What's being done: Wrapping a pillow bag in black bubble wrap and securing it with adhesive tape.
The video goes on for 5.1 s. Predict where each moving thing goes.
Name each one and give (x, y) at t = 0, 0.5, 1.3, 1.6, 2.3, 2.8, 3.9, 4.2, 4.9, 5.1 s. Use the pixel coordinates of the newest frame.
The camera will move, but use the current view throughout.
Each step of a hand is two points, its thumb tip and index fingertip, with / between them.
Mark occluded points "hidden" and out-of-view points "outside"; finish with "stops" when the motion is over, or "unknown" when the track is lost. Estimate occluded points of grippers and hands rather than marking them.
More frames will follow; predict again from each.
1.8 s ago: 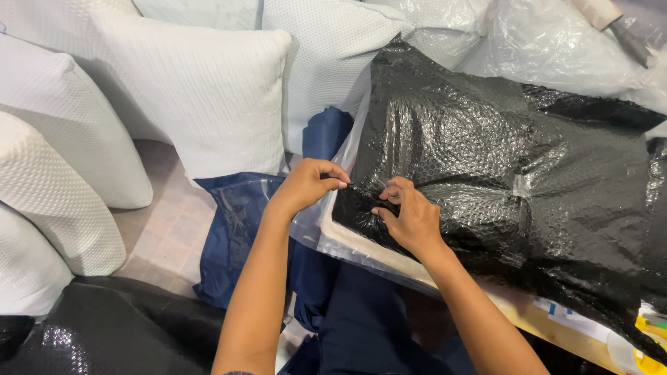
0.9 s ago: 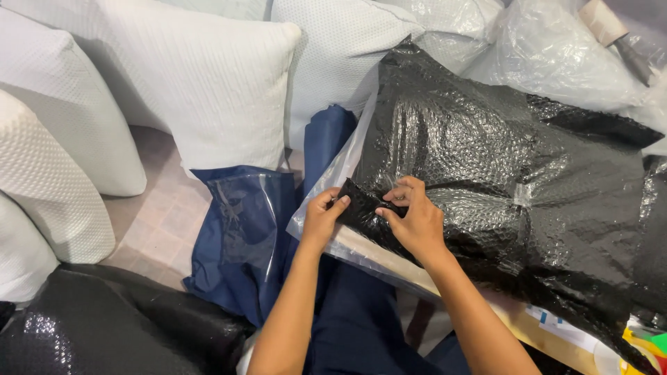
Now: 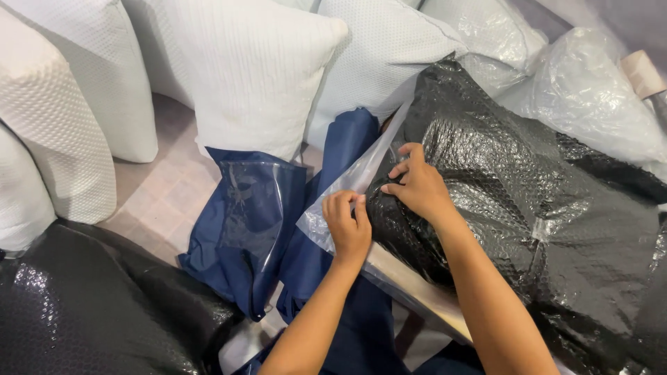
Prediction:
pillow bag wrapped in black bubble wrap: (529, 226) (527, 231) (525, 224) (525, 225) (525, 225) (526, 228) (534, 229) (536, 228) (542, 241) (540, 240)
strip of clear tape: (398, 165) (393, 156) (372, 171) (370, 179) (372, 186) (376, 187) hidden hidden hidden hidden
left hand: (361, 193)/(359, 201) (391, 220)/(385, 195) (390, 218)/(386, 194) (389, 218)/(388, 195) (390, 217)/(389, 195) (393, 221)/(390, 200) (383, 210)/(379, 187) (376, 199)/(384, 190) (385, 212)/(388, 195) (381, 209)/(381, 188)
right hand: (387, 190)/(402, 154) (397, 173)/(395, 147) (379, 172)/(374, 175) (373, 179)/(372, 180) (378, 184)/(381, 178) (383, 187)/(386, 172) (388, 212)/(390, 189) (387, 211)/(390, 191) (505, 294)/(516, 280) outside

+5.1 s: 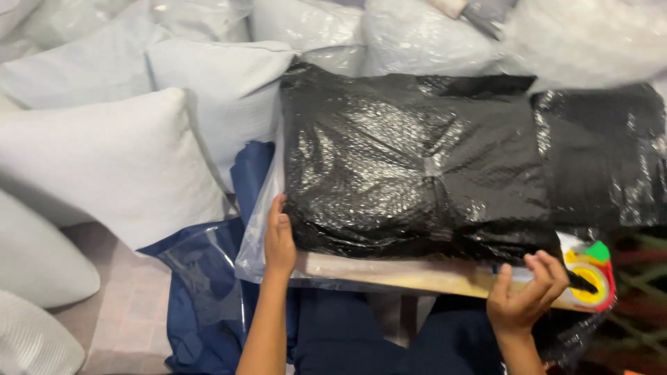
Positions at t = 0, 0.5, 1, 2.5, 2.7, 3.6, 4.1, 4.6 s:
pillow bag wrapped in black bubble wrap: (422, 167) (417, 163) (431, 169) (395, 183) stops
colorful tape dispenser with tape roll: (587, 279) (587, 279) (587, 279) (588, 282) (600, 284) (583, 344) (580, 352) (582, 352)
left hand: (281, 216)/(281, 197) (289, 211)/(286, 198) (301, 208)/(311, 196) unknown
right hand: (508, 267)/(531, 258) (564, 266)/(583, 248) (558, 244)/(567, 243) (598, 287)/(616, 279) (607, 291)/(624, 288) (628, 340)/(628, 317) (603, 343)/(614, 333) (604, 349)/(614, 333)

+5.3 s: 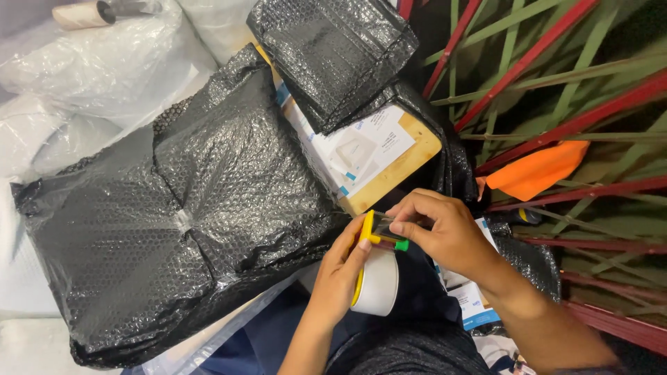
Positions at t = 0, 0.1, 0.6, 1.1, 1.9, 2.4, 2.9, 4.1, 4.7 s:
colorful tape dispenser with tape roll: (376, 266) (379, 262) (390, 253) (392, 258) (401, 258) (396, 254) (392, 254) (378, 254) (372, 248)
strip of clear tape: hidden hidden hidden hidden hidden hidden (417, 205) (408, 206) (399, 203)
left hand: (366, 248)/(368, 220) (369, 241)/(372, 215) (380, 228)/(391, 207) (399, 230)/(406, 215) (409, 235)/(409, 226) (405, 234)/(400, 225) (415, 224)/(403, 214) (393, 223)/(394, 217) (388, 225)/(388, 208)
right hand: (396, 230)/(400, 228) (400, 225)/(403, 222) (415, 203)/(421, 207) (417, 216)/(416, 216) (430, 218)/(423, 219) (451, 237)/(416, 216) (412, 211)/(419, 218) (431, 194)/(415, 214) (401, 209)/(399, 212)

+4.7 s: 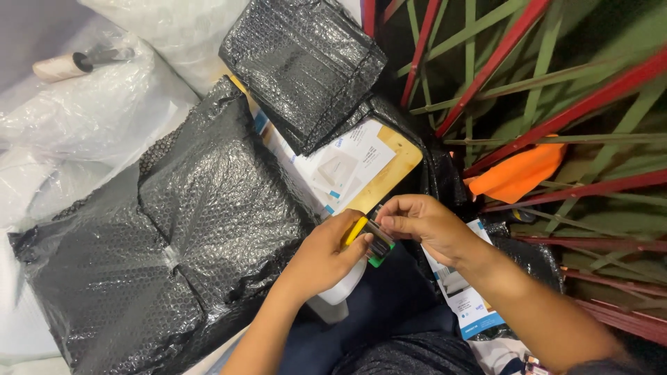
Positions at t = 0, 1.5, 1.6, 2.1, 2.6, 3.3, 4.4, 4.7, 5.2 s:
pillow bag wrapped in black bubble wrap: (171, 252) (171, 252) (171, 252) (171, 252) (171, 252) (171, 252) (129, 272) (141, 270) (145, 267)
colorful tape dispenser with tape roll: (354, 260) (346, 159) (362, 163) (386, 162) (390, 156) (373, 171) stops
strip of clear tape: (378, 214) hidden hidden hidden hidden hidden (335, 279) (332, 287) (368, 255)
left hand: (366, 238)/(367, 220) (333, 132)/(337, 121) (341, 138)/(347, 127) (348, 148)/(350, 138) (327, 133)/(358, 145) (398, 213)/(384, 191) (316, 271)/(318, 267) (311, 268)/(324, 273) (278, 275)/(278, 251)
right hand: (381, 219)/(380, 223) (389, 173)/(383, 178) (398, 172)/(388, 177) (410, 158)/(403, 169) (411, 159)/(406, 166) (398, 192)/(394, 178) (368, 282)/(342, 262) (339, 279)/(333, 281) (367, 265)/(368, 257)

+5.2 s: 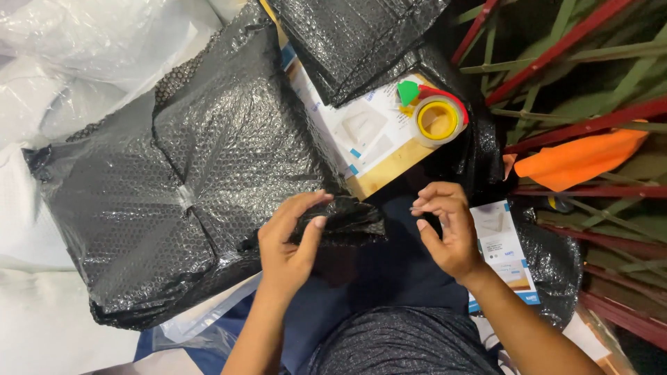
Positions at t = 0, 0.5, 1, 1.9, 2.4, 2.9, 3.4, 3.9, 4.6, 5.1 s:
strip of clear tape: (419, 206) (377, 178) (365, 165) (367, 172) (356, 177) (351, 169) (333, 169) (323, 170) (325, 172) (331, 168)
left hand: (323, 217)/(325, 192) (342, 219)/(321, 185) (340, 190)/(325, 183) (322, 179)/(316, 178) (321, 173)/(315, 180) stops
right hand: (416, 217)/(419, 209) (362, 195)/(383, 173) (347, 178)/(367, 151) (350, 184)/(367, 165) (343, 187)/(363, 160) (344, 176)/(364, 154) (333, 168)/(335, 168) (327, 173)/(329, 169) (328, 175)/(336, 164) (334, 180)/(343, 167)

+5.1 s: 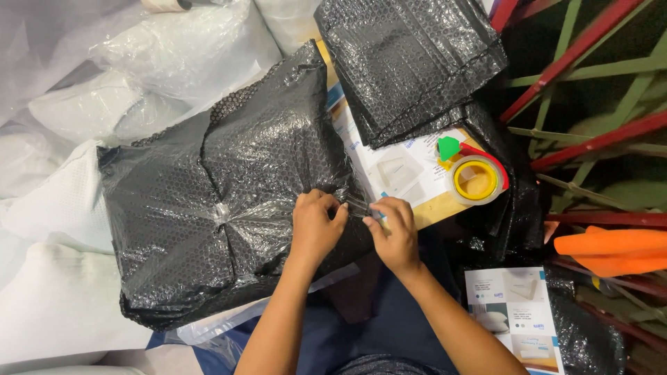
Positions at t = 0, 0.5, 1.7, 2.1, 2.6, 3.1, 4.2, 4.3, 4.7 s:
pillow bag wrapped in black bubble wrap: (223, 206) (222, 208) (225, 219) (225, 215) (229, 218) (225, 209) (211, 250) (214, 247) (220, 250)
left hand: (344, 207)/(338, 215) (344, 209)/(336, 201) (346, 243)/(344, 213) (315, 256)/(311, 218) (138, 372)/outside (129, 343)/(146, 347) (142, 348)/(155, 325) (147, 350)/(163, 326) (148, 327)/(144, 326)
right hand: (359, 218)/(369, 207) (344, 241)/(350, 206) (375, 252)/(379, 212) (346, 263)/(354, 226) (367, 193)/(371, 168) (310, 122)/(321, 115) (328, 194)/(333, 175) (277, 179)/(284, 156) (185, 212)/(232, 168)

